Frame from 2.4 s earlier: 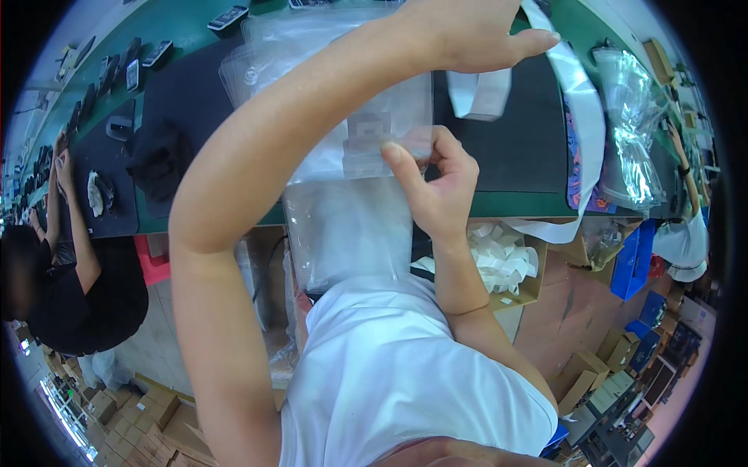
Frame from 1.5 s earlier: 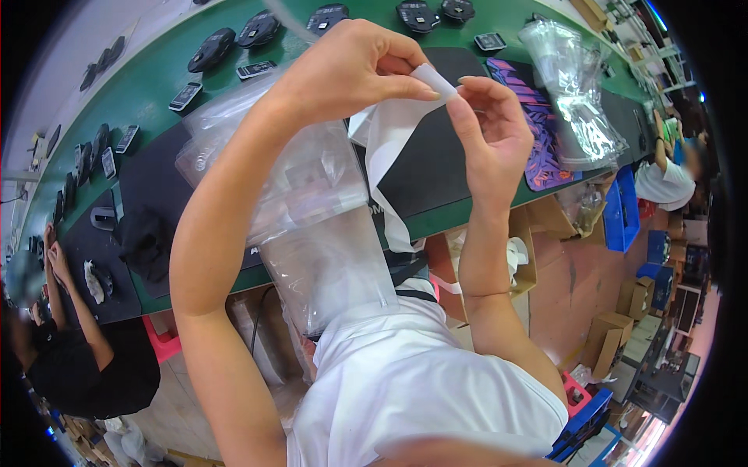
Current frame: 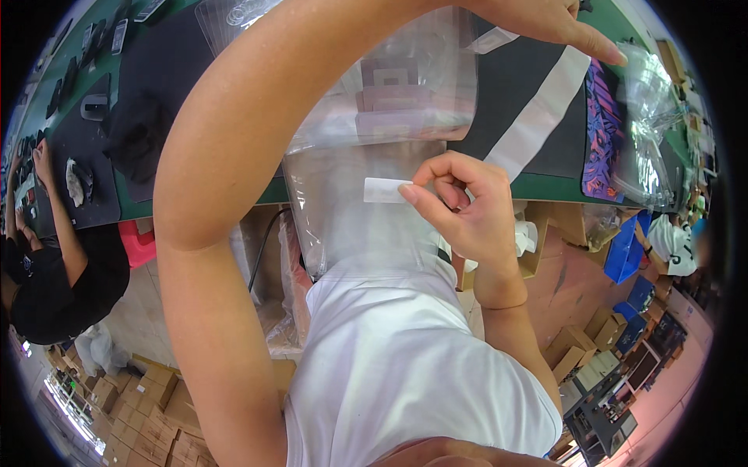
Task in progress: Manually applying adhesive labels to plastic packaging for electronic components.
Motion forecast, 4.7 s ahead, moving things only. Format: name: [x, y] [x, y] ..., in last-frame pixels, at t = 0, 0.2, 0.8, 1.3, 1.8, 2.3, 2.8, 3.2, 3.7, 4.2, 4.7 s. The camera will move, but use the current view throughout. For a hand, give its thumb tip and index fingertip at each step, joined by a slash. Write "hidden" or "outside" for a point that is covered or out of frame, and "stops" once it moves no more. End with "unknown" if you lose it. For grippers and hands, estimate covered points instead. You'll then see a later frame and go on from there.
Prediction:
long white label backing strip: [569, 68] [574, 72] [568, 57] [572, 69] [575, 58] [694, 182] hidden outside [553, 1] [539, 20] [531, 55]
clear plastic bag: [365, 212] [365, 212] [365, 212] [355, 214] [367, 215] [386, 77] [388, 71] [353, 53] stops
small white adhesive label: [387, 190] [384, 183] [385, 175] [404, 168] [415, 150] hidden hidden hidden hidden hidden hidden
left hand: [624, 60]/[525, 36] [623, 65]/[531, 35] [605, 74]/[540, 36] [614, 71]/[551, 38] [612, 55]/[557, 32] unknown
right hand: [408, 190]/[420, 184] [406, 177]/[420, 172] [398, 269]/[384, 185] [424, 223]/[414, 212] [420, 157]/[441, 139] [437, 105]/[443, 86] [403, 103]/[417, 93] [471, 136]/[481, 98] [547, 105]/[552, 76] [567, 80]/[578, 65] [583, 67]/[584, 69]

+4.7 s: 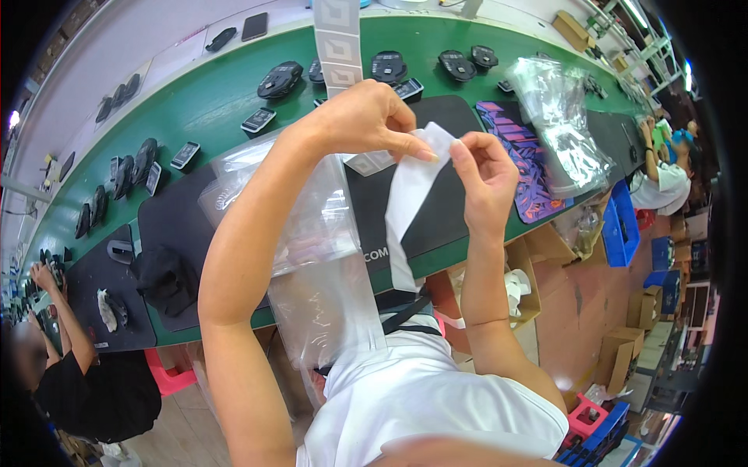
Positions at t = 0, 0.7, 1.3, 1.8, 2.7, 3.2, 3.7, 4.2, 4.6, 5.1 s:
long white label backing strip: [421, 158] [413, 150] [417, 148] [416, 153] [401, 144] [432, 157] [481, 237] [407, 132] [417, 156] [432, 178]
clear plastic bag: [327, 309] [327, 309] [327, 309] [327, 309] [324, 307] [314, 212] [285, 186] [298, 210] stops
small white adhesive label: [439, 138] [346, 283] [349, 275] [349, 271] [343, 259] hidden hidden hidden hidden hidden
left hand: [430, 148]/[396, 146] [447, 112]/[400, 126] [443, 111]/[402, 119] [447, 122]/[408, 138] [434, 110]/[395, 133] [474, 140]/[439, 135] [459, 281]/[480, 197] [424, 106]/[424, 105] [432, 145]/[436, 128] [441, 178]/[411, 176]
right hand: [457, 143]/[462, 141] [355, 276]/[364, 270] [355, 265]/[362, 258] [374, 336]/[350, 282] [347, 279]/[353, 223] [336, 231]/[362, 165] [331, 182]/[338, 171] [380, 230]/[376, 193] [462, 159]/[464, 138] [465, 163]/[467, 164]

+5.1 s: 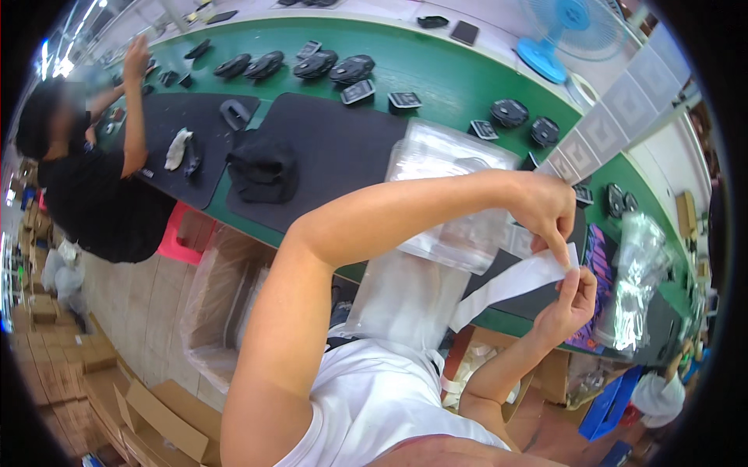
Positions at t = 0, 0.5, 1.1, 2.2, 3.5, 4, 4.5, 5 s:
long white label backing strip: [549, 264] [569, 235] [566, 238] [551, 223] [530, 201] [524, 181] [532, 183] [517, 181]
bundle of clear plastic bags: [635, 283] [635, 283] [635, 283] [635, 283] [645, 292] [648, 301] [650, 304] [655, 306]
small white adhesive label: [570, 257] [446, 283] [435, 273] [438, 266] stops
left hand: [562, 269]/[540, 252] [588, 222]/[561, 218] [596, 219]/[544, 212] [561, 191]/[553, 199] [542, 171]/[531, 178] [537, 147]/[521, 155] [541, 155]/[529, 160] [525, 153]/[521, 160]
right hand: [574, 270]/[573, 271] [453, 294]/[464, 297] [437, 279]/[446, 281] [410, 358]/[419, 309] [623, 286]/[637, 295] [631, 296]/[643, 302] [634, 307]/[648, 313] [565, 252]/[556, 248]

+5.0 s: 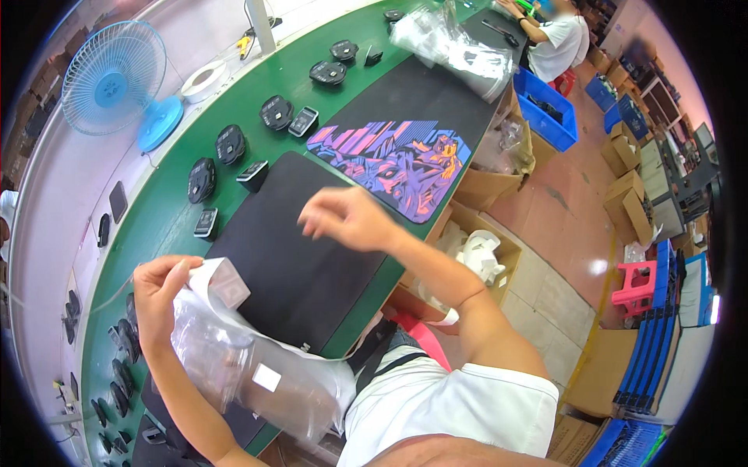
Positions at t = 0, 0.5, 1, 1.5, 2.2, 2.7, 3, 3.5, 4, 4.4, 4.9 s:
long white label backing strip: [213, 274] [231, 250] [241, 267] [253, 269] [240, 267] [254, 294] [320, 287] [261, 265] [274, 289] [289, 270] [257, 281]
clear plastic bag: [292, 391] [292, 391] [292, 391] [292, 391] [290, 407] [224, 352] [183, 324] [230, 367] stops
small white adhesive label: hidden hidden hidden hidden hidden hidden hidden hidden [267, 278] [286, 247] [290, 385]
left hand: [185, 266]/[196, 260] [228, 271]/[221, 226] [225, 262]/[230, 265] [246, 273]/[242, 278] [233, 273]/[237, 274] [236, 288]/[243, 286] [307, 282]/[285, 271] [253, 272]/[253, 281] [270, 287]/[261, 295] [262, 273]/[266, 280] [237, 250]/[247, 289]
right hand: [310, 213]/[307, 217] [228, 261]/[225, 246] [249, 258]/[251, 235] [257, 263]/[262, 244] [329, 380]/[291, 389] [242, 348]/[230, 321] [252, 332]/[243, 314] [288, 299]/[285, 284] [275, 270]/[286, 259] [315, 237]/[321, 234] [298, 377]/[305, 370]

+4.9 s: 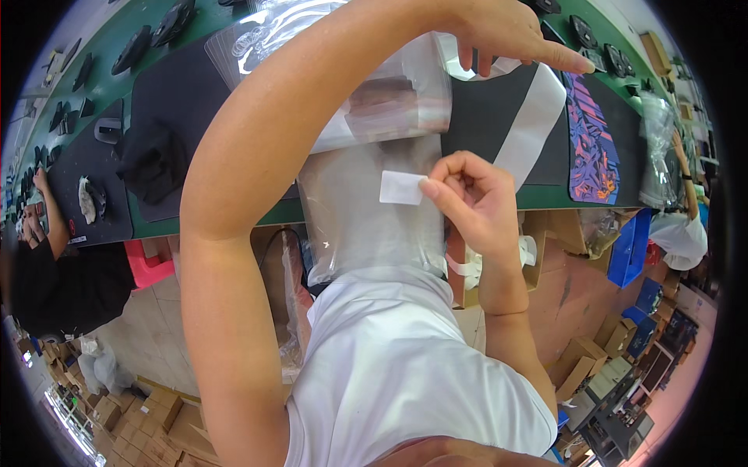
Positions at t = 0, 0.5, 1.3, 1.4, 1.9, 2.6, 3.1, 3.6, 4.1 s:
long white label backing strip: [545, 86] [540, 92] [533, 107] [529, 104] [535, 107] [583, 139] [561, 139] [523, 66] [512, 74]
clear plastic bag: [374, 210] [374, 210] [374, 210] [374, 210] [371, 217] [405, 115] [305, 67] [305, 110] [305, 110]
left hand: [598, 69]/[494, 71] [605, 78]/[540, 77] [577, 103]/[516, 73] [576, 109]/[514, 78] [576, 110]/[515, 77] [640, 156]/[581, 128] [608, 157]/[595, 87] [558, 40]/[533, 48] [528, 75]/[523, 60]
right hand: [420, 188]/[430, 188] [411, 177]/[421, 178] [408, 268]/[405, 180] [414, 273]/[405, 189] [437, 247]/[420, 241] [424, 128]/[449, 73] [403, 110]/[411, 108] [476, 153]/[474, 120] [542, 86]/[552, 81]

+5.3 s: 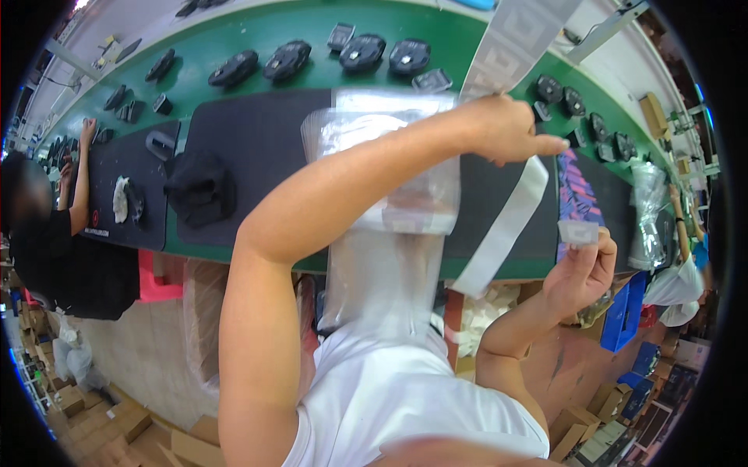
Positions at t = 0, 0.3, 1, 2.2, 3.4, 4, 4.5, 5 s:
long white label backing strip: [533, 173] [528, 169] [524, 168] [524, 160] [587, 188] [518, 148] [504, 156] [492, 176]
clear plastic bag: [383, 283] [383, 283] [383, 283] [378, 276] [375, 146] [388, 193] stops
small white adhesive label: [579, 232] [405, 263] [391, 266] [402, 254] hidden hidden hidden hidden
left hand: [559, 150]/[507, 157] [556, 154]/[504, 149] [557, 141]/[502, 153] [551, 144]/[510, 138] [574, 218]/[578, 148] [526, 143]/[542, 128] [497, 167]/[523, 134] [502, 178]/[480, 160]
right hand: [567, 230]/[570, 230] [424, 261]/[435, 258] [407, 264]/[418, 260] [417, 278]/[431, 230] [431, 188]/[437, 167] [521, 214]/[528, 183] [514, 167]/[527, 143] [522, 178]/[527, 179]

